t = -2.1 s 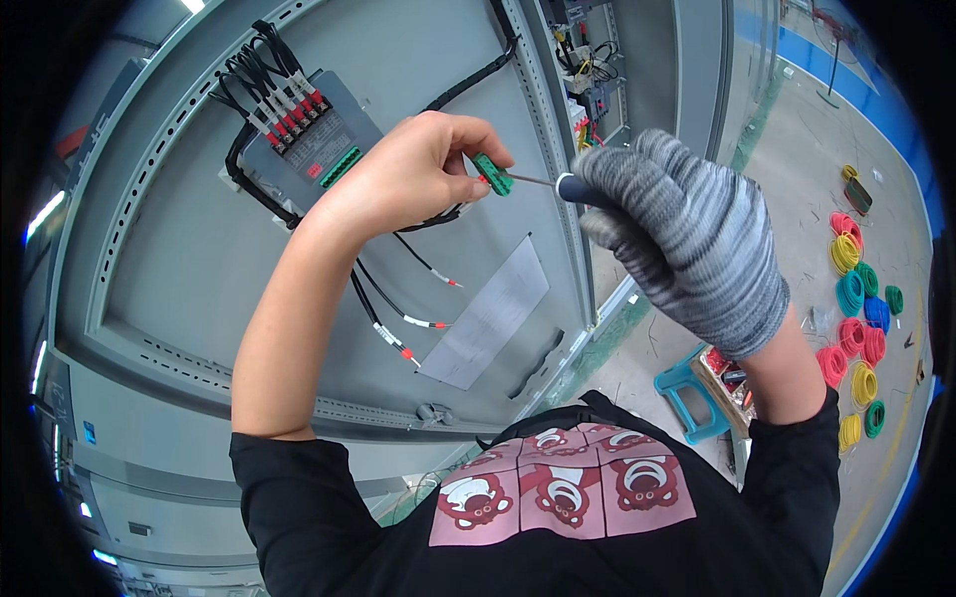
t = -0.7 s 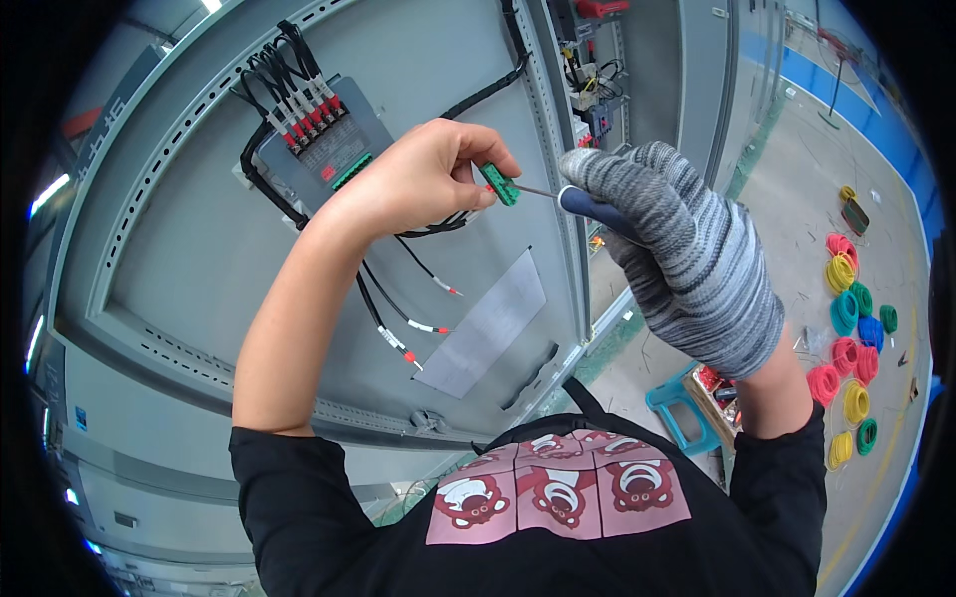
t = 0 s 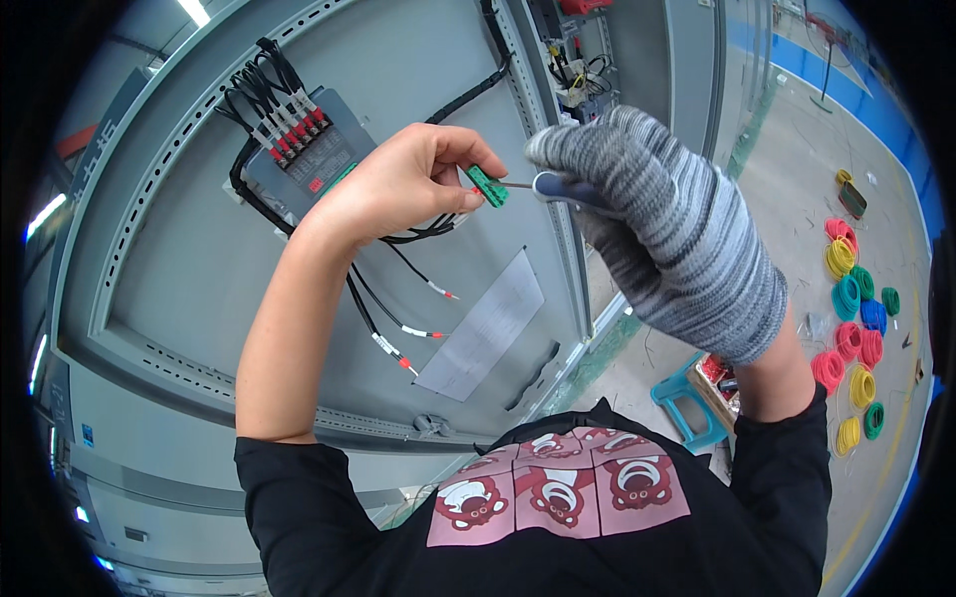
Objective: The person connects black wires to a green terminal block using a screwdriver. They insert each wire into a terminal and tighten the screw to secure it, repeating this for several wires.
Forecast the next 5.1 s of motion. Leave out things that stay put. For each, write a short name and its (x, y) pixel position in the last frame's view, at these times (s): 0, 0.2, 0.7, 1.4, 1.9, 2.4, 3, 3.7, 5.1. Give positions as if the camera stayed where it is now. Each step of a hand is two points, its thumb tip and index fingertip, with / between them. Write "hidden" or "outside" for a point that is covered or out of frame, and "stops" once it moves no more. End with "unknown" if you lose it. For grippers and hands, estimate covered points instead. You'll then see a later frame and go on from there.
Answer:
right hand: (584, 208)/(545, 141) (584, 200)/(541, 139) (582, 204)/(536, 138) (584, 206)/(552, 144) (579, 198)/(581, 155) (587, 206)/(581, 160) (573, 211)/(539, 184) (584, 210)/(544, 179) (595, 205)/(561, 170)

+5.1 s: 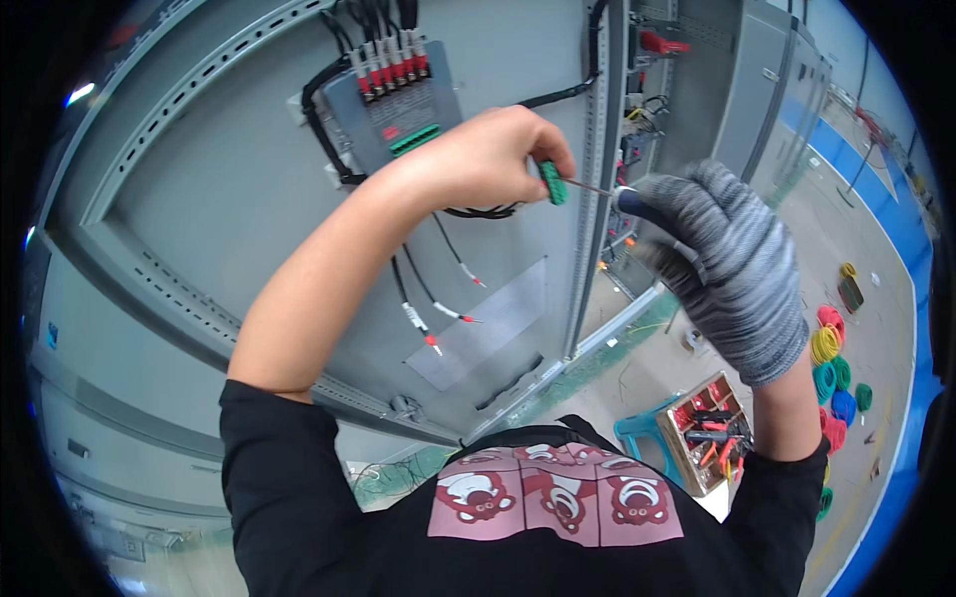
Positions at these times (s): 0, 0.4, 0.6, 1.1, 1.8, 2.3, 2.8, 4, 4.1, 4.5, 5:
green terminal block with black wires: (553, 182) (565, 180) (565, 177) (560, 177) (565, 171) (563, 175) (567, 171) (553, 188) (575, 181) (547, 201) (552, 207)
screwdriver with navy and white handle: (629, 200) (642, 196) (637, 197) (632, 201) (647, 189) (640, 189) (639, 189) (630, 205) (643, 207) (623, 209) (625, 242)
left hand: (540, 191)/(564, 175) (545, 188)/(571, 173) (546, 186)/(571, 172) (544, 183)/(570, 166) (548, 179)/(573, 162) (546, 179)/(570, 162) (553, 180)/(576, 165) (530, 194)/(556, 144) (552, 279)/(561, 233) (526, 200)/(544, 173) (532, 183)/(572, 178)
right hand: (663, 239)/(649, 199) (681, 224)/(668, 186) (676, 222)/(666, 183) (664, 227)/(663, 176) (672, 222)/(667, 159) (675, 220)/(663, 151) (662, 223)/(671, 158) (652, 243)/(646, 213) (662, 248)/(653, 218) (641, 243)/(629, 207) (683, 318)/(649, 275)

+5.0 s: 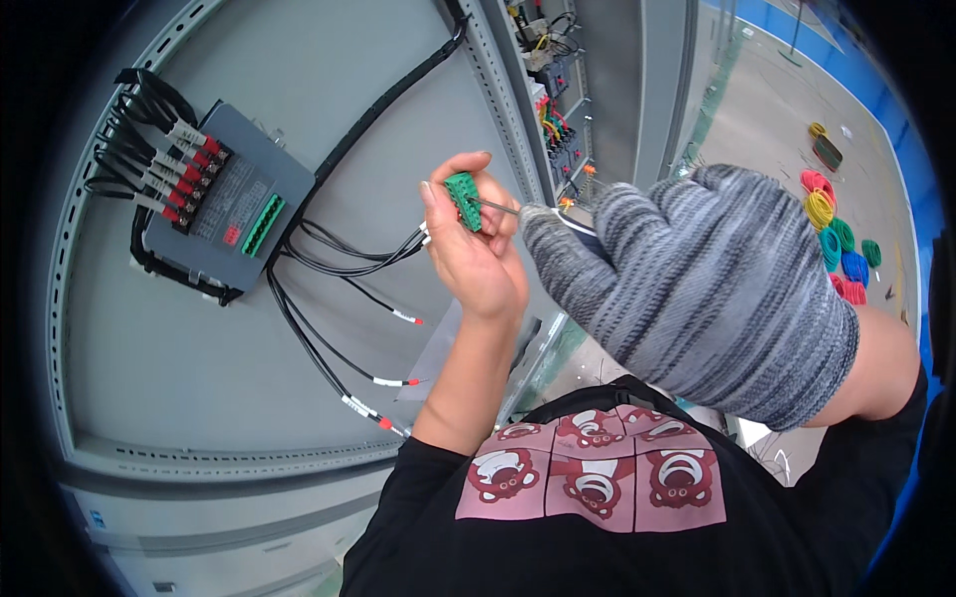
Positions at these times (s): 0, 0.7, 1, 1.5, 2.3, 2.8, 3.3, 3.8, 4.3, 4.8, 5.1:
green terminal block with black wires: (466, 201) (473, 198) (470, 200) (471, 198) (468, 203) (468, 198) (460, 196) (455, 186) (456, 181) (459, 180) (468, 183)
screwdriver with navy and white handle: (565, 222) (569, 230) (576, 247) (574, 240) (587, 261) (580, 252) (585, 249) (564, 224) (569, 224) (568, 227) (569, 234)
left hand: (430, 185)/(478, 156) (445, 178)/(499, 147) (438, 181)/(492, 152) (442, 178)/(495, 148) (439, 186)/(491, 154) (439, 184)/(490, 150) (438, 182)/(484, 149) (412, 183)/(471, 136) (412, 176)/(472, 136) (415, 173)/(476, 133) (421, 175)/(484, 138)
right hand: (668, 295)/(609, 258) (638, 280)/(585, 220) (670, 312)/(591, 246) (625, 316)/(566, 255) (656, 315)/(600, 250) (630, 315)/(585, 247) (604, 263)/(581, 239) (612, 273)/(581, 230) (615, 279)/(595, 210) (598, 276)/(590, 213) (622, 291)/(604, 232)

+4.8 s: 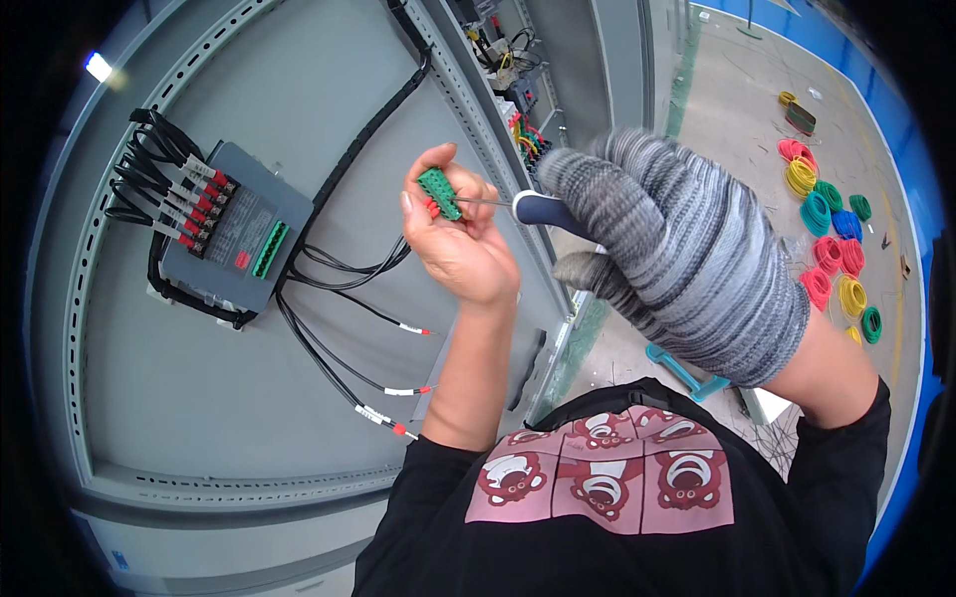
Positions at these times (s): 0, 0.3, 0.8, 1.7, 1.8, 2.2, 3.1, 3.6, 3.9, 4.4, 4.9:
screwdriver with navy and white handle: (535, 209) (538, 215) (542, 209) (539, 164) (537, 164) (539, 153) (540, 166) (536, 170) (539, 179) (567, 162) (551, 160)
right hand: (571, 249)/(551, 192) (597, 260)/(566, 206) (589, 257)/(571, 191) (597, 186)/(567, 118) (602, 184)/(567, 114) (604, 161)/(573, 100) (595, 185)/(567, 127) (596, 196)/(560, 130) (599, 207)/(561, 148) (628, 185)/(611, 121) (596, 159)/(605, 137)

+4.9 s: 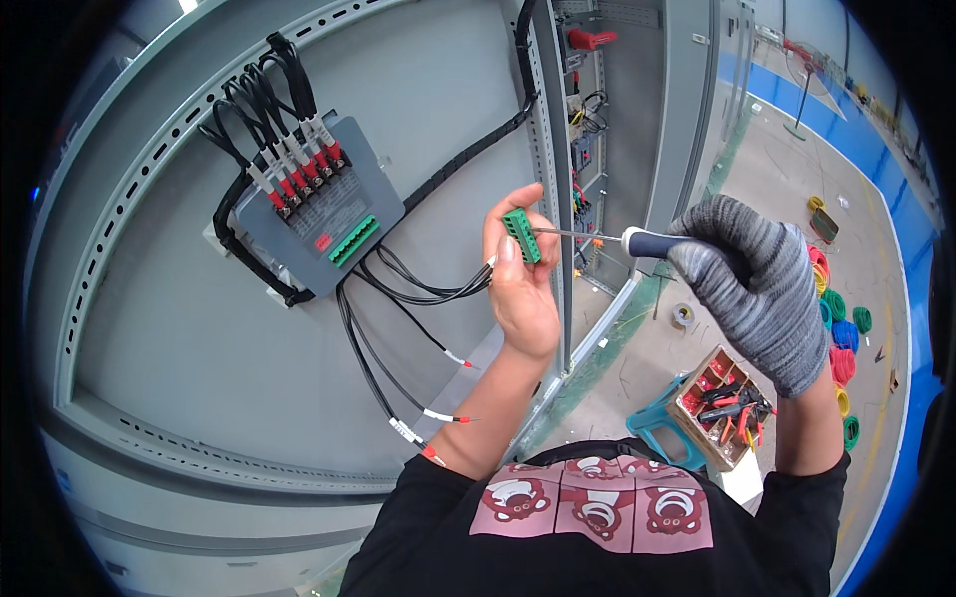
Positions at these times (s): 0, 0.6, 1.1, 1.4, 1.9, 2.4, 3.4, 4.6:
screwdriver with navy and white handle: (638, 242) (641, 221) (641, 217) (649, 219) (637, 216) (646, 227) (626, 224) (641, 251)
right hand: (677, 253)/(684, 234) (696, 232)/(683, 174) (707, 218)/(710, 121) (709, 221)/(715, 132) (697, 231)/(719, 113) (710, 237)/(723, 133) (692, 261)/(709, 123) (706, 281)/(687, 254)

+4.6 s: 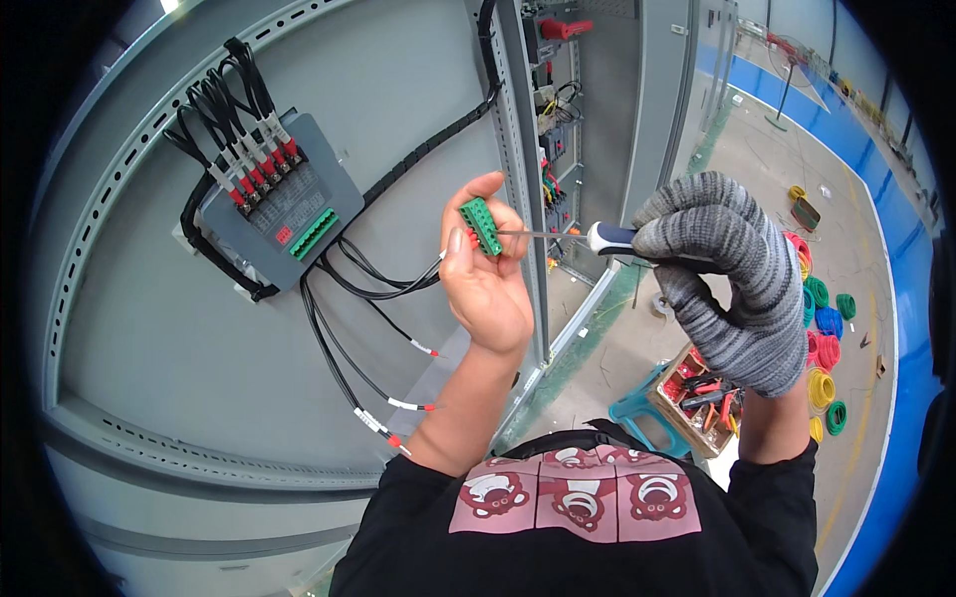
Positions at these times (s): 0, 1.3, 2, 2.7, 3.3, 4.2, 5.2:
screwdriver with navy and white handle: (605, 239) (580, 253) (579, 262) (602, 253) (585, 252) (592, 244) (616, 237)
right hand: (675, 269)/(652, 241) (654, 304)/(606, 254) (616, 295)/(588, 249) (649, 286)/(613, 243) (639, 289)/(607, 246) (620, 242)/(607, 224) (669, 267)/(630, 222)

